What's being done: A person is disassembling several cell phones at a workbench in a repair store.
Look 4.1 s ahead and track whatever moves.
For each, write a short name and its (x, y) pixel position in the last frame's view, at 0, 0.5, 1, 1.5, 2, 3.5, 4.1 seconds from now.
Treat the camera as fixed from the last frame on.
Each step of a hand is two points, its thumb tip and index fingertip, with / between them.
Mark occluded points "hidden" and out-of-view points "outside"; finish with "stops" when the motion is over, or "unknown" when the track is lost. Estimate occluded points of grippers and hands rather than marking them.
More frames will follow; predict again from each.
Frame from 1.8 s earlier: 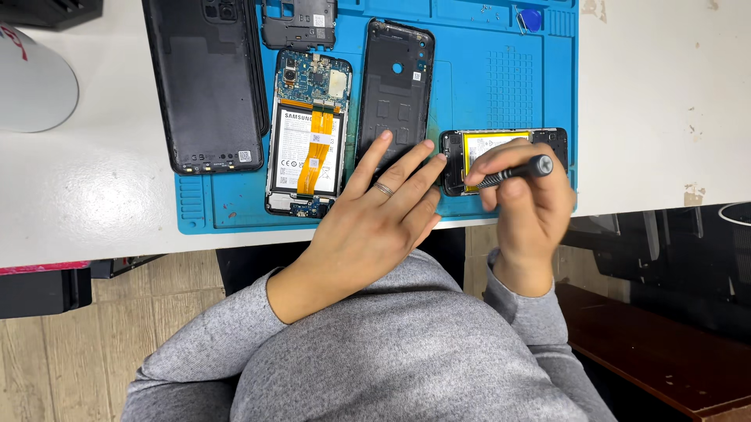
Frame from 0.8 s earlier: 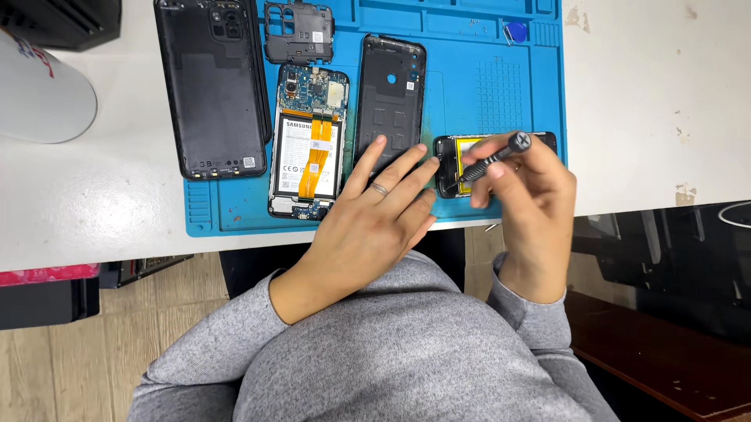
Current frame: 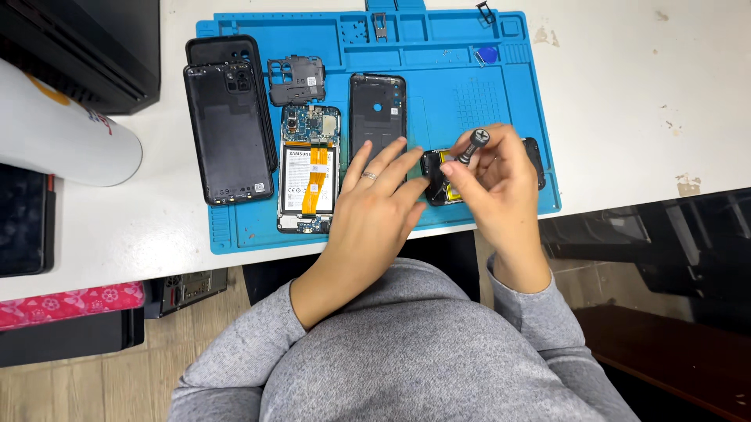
black precision screwdriver: (464, 157) (467, 162) (520, 163) (524, 166) (521, 166) (479, 172) (476, 176)
left hand: (421, 202)/(426, 185) (426, 202)/(429, 193) (443, 199)/(443, 193) (435, 194)/(438, 192) (446, 197)/(447, 192) (430, 223)/(424, 202) (427, 224)/(422, 203)
right hand: (448, 164)/(472, 153) (451, 169)/(457, 156) (519, 156)/(524, 154) (523, 157)/(527, 154) (522, 159)/(527, 155) (469, 169)/(483, 162) (469, 175)/(476, 166)

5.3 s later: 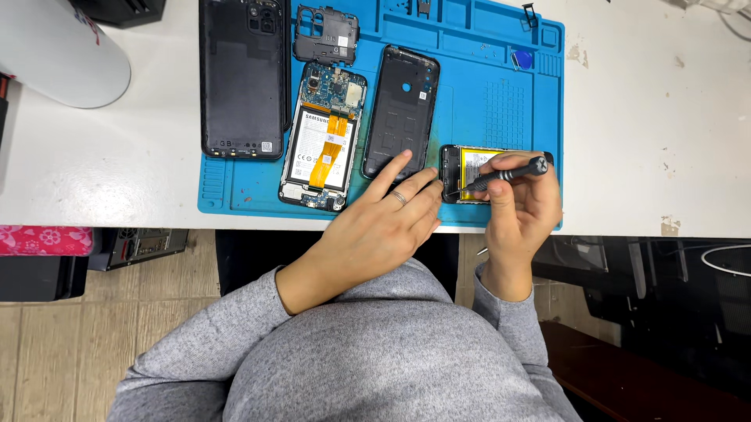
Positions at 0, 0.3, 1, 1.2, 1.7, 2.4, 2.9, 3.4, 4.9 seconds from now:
right hand: (497, 174)/(497, 166) (502, 181)/(478, 164) (485, 166)/(479, 167) (472, 168)/(479, 159) (489, 163)/(496, 157) (507, 165)/(504, 163) (495, 170)/(496, 168) (496, 164)/(493, 162) (501, 178)/(497, 178)

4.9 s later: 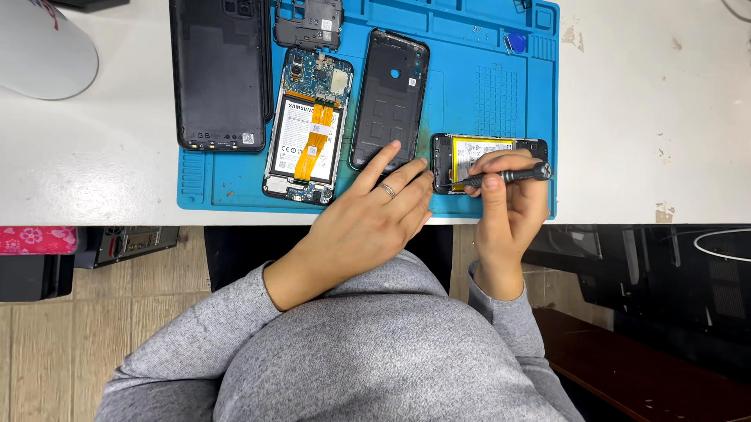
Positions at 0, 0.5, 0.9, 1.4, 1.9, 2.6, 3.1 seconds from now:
black precision screwdriver: (502, 177) (481, 159) (488, 162) (497, 182) (505, 204) (492, 168) (490, 192)
right hand: (493, 168)/(489, 168) (475, 165)/(473, 152) (471, 155)/(476, 149) (481, 172)/(472, 174) (484, 195)/(488, 194) (478, 164)/(496, 157) (472, 186)/(473, 177)

